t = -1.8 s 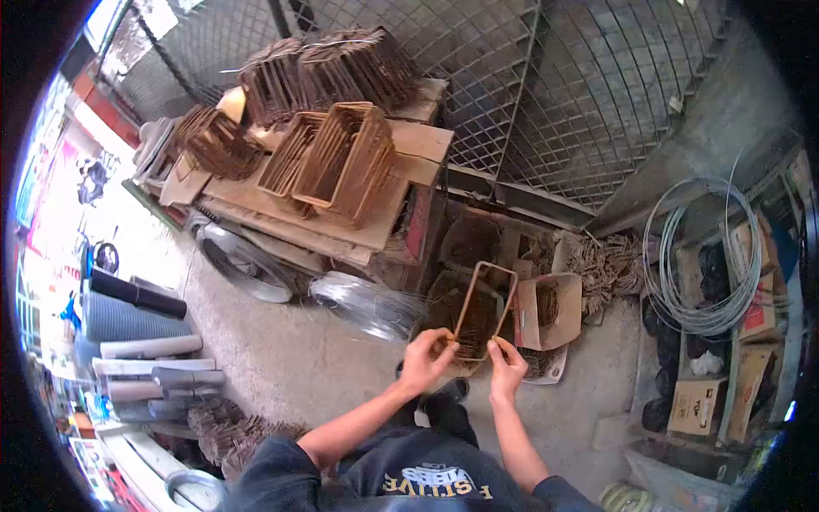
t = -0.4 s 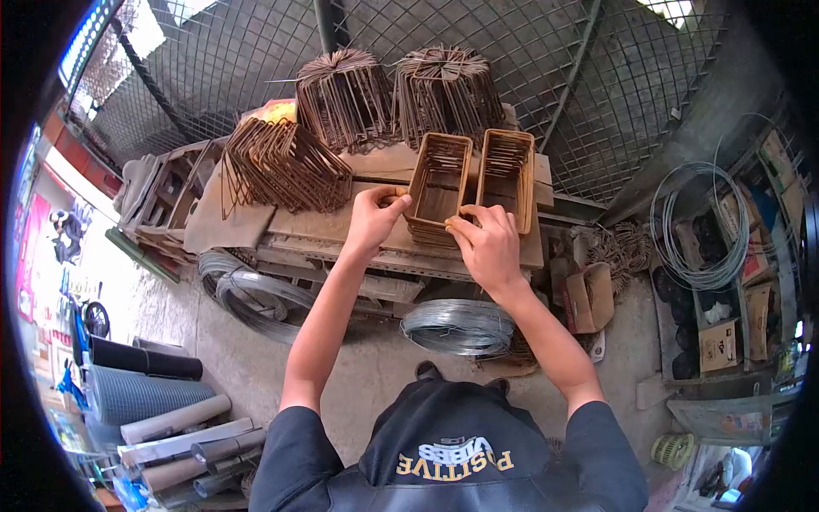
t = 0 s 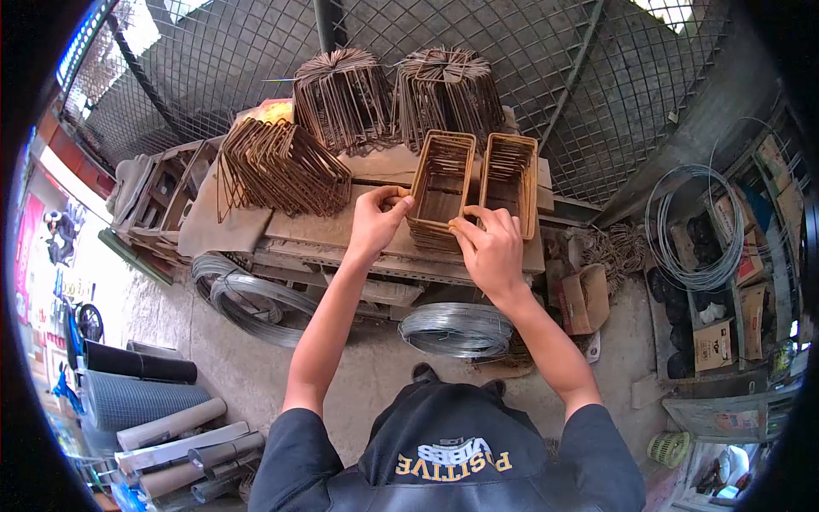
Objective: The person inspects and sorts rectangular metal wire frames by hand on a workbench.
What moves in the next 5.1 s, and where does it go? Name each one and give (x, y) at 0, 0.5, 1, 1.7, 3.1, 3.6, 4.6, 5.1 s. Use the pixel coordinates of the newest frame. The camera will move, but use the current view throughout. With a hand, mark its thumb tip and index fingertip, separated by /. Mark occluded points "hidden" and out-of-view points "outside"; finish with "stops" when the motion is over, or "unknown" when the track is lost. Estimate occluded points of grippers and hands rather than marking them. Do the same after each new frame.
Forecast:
left hand: (413, 197)/(410, 197) (415, 197)/(404, 190) (413, 204)/(406, 195) (413, 200)/(407, 195) (422, 198)/(410, 190) (487, 278)/(485, 268) (523, 339)/(520, 340) (514, 332)/(507, 336)
right hand: (455, 232)/(455, 222) (456, 237)/(457, 228) (451, 243)/(453, 233) (452, 242)/(452, 232) (472, 250)/(472, 234) (586, 294)/(587, 286) (543, 336)/(542, 336) (523, 325)/(527, 328)

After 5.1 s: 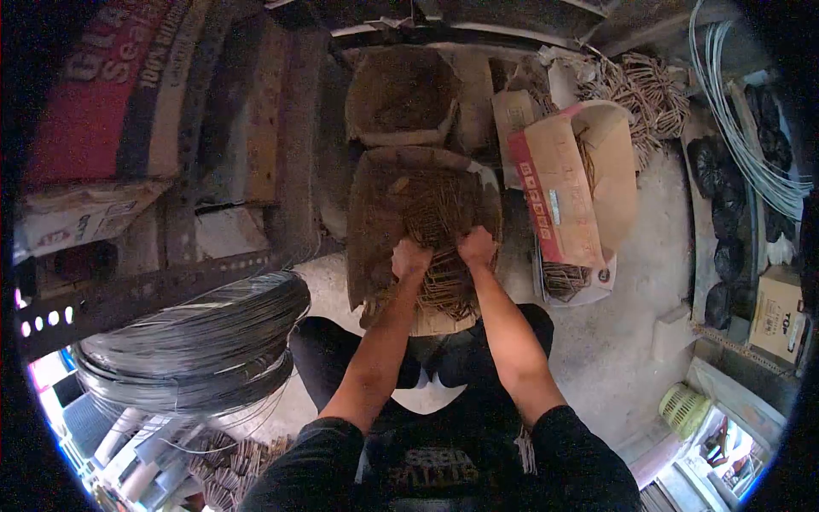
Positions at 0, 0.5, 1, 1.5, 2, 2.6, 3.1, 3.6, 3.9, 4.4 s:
rusty rectangular wire frame: (435, 215) (457, 207) hidden hidden hidden hidden hidden hidden hidden hidden
left hand: (432, 251)/(417, 259) (428, 269)/(421, 270) unknown
right hand: (457, 231)/(467, 234) (493, 252)/(497, 246) unknown

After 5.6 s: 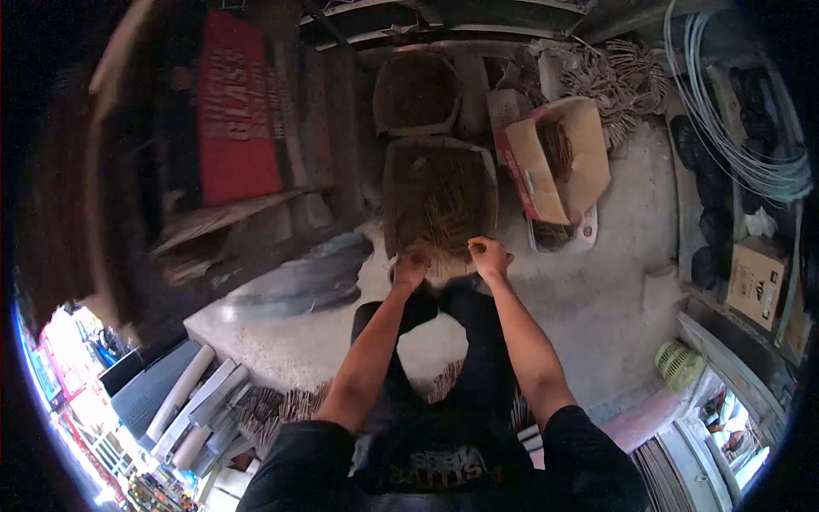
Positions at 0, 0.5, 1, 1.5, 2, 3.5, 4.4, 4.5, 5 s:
rusty rectangular wire frame: hidden (440, 206) (441, 200) (449, 273) (112, 382) hidden hidden hidden hidden
left hand: (426, 256)/(424, 256) (433, 225)/(427, 230) (433, 243)/(432, 239) (421, 394)/(416, 368) (198, 500)/(181, 471) (40, 301)/(41, 280) unknown
right hand: (470, 247)/(469, 243) (449, 211)/(456, 210) (463, 232)/(468, 228) (478, 336)/(476, 317) (244, 509)/(222, 483) unknown

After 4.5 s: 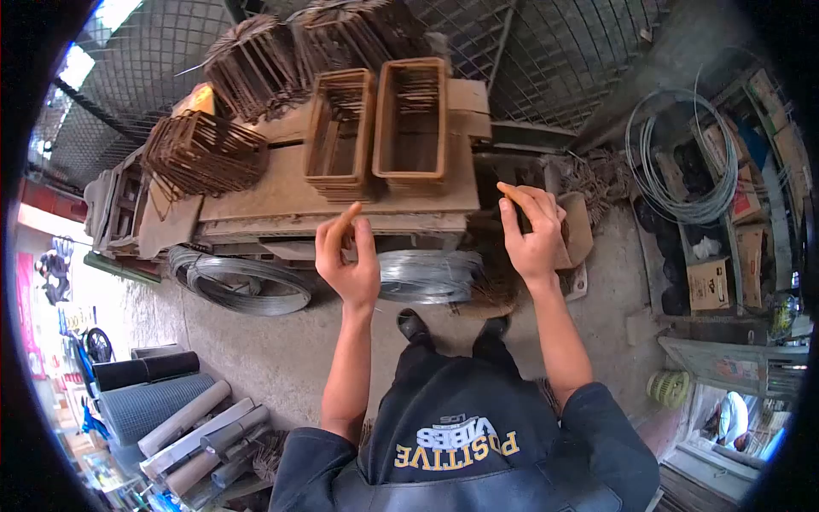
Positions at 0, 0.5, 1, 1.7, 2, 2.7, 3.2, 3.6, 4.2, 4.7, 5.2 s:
rusty rectangular wire frame: hidden hidden hidden (489, 260) (495, 255) (548, 210) (420, 166) (329, 118) (336, 121) stops
left hand: (359, 221)/(354, 205) (542, 265)/(542, 254) (493, 290)/(490, 286) (484, 270)/(481, 271) (493, 278)/(487, 276) (548, 257)/(540, 247) (410, 246)/(402, 233) (295, 168)/(296, 161) (299, 166)/(296, 160) (304, 163)/(298, 156) (338, 184)/(301, 167)
right hand: (501, 204)/(500, 188) (557, 252)/(552, 246) (522, 283)/(521, 282) (498, 262)/(501, 260) (509, 259)/(511, 257) (565, 245)/(566, 241) (482, 240)/(481, 222) (355, 178)/(350, 168) (352, 175)/(349, 167) (363, 184)/(350, 167) (487, 193)/(478, 181)

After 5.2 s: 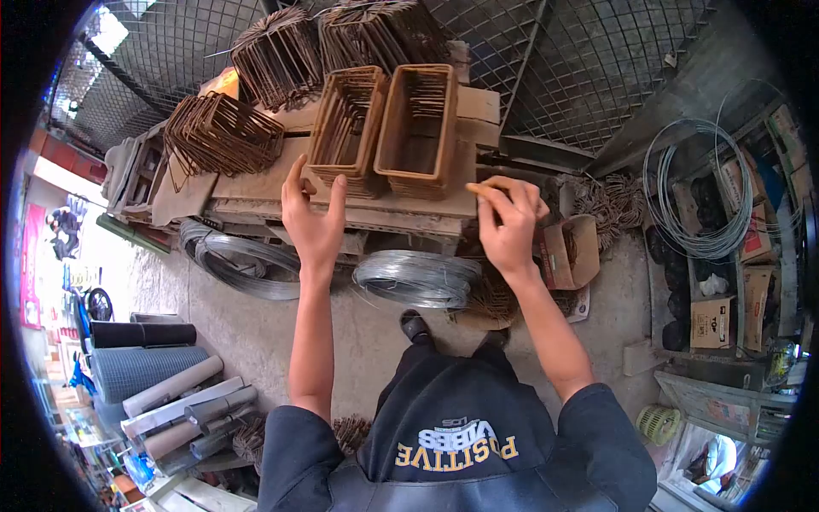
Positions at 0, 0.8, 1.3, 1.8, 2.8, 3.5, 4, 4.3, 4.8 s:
rusty rectangular wire frame: hidden hidden hidden (493, 273) (566, 223) (358, 136) (337, 119) stops
left hand: (338, 176)/(305, 157) (516, 304)/(513, 300) (477, 292)/(474, 296) (485, 291)/(483, 293) (545, 266)/(537, 254) (330, 187)/(327, 172) (306, 154)/(305, 145) (309, 139)/(304, 133) (324, 108)/(315, 108)
right hand: (481, 200)/(472, 187) (547, 305)/(546, 302) (507, 283)/(507, 284) (505, 279)/(506, 281) (579, 272)/(582, 264) (400, 209)/(394, 196) (351, 170)/(350, 164) stops

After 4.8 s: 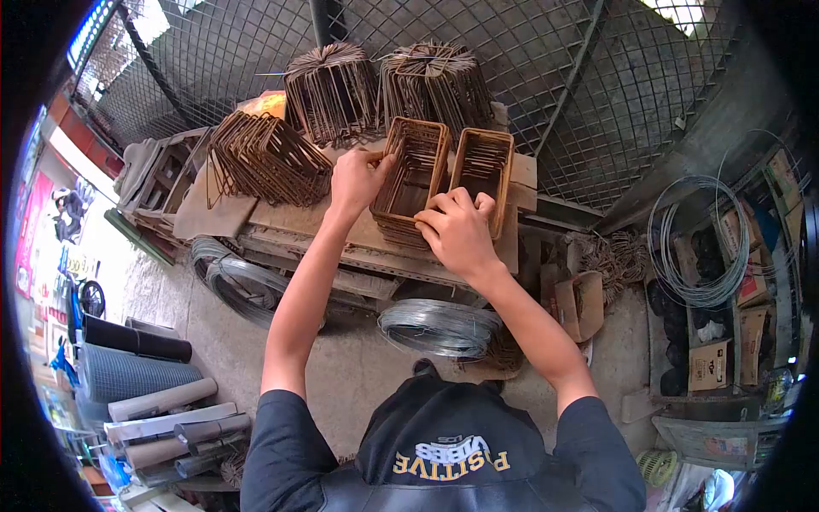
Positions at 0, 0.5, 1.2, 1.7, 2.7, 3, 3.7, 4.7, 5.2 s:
rusty rectangular wire frame: hidden hidden hidden hidden (497, 332) (505, 314) (580, 294) (416, 306) (407, 210)
left hand: (393, 157)/(381, 154) (394, 156)/(385, 151) (432, 231)/(427, 215) (542, 330)/(543, 323) (487, 345)/(479, 346) (498, 335)/(496, 336) (568, 325)/(562, 320) (388, 364)/(386, 349) (370, 256)/(371, 243)
right hand: (420, 227)/(421, 220) (420, 227)/(420, 218) (556, 264)/(557, 256) (570, 335)/(568, 330) (507, 330)/(508, 332) (520, 331)/(520, 328) (582, 330)/(578, 324) (445, 376)/(446, 364) (427, 288)/(426, 278)

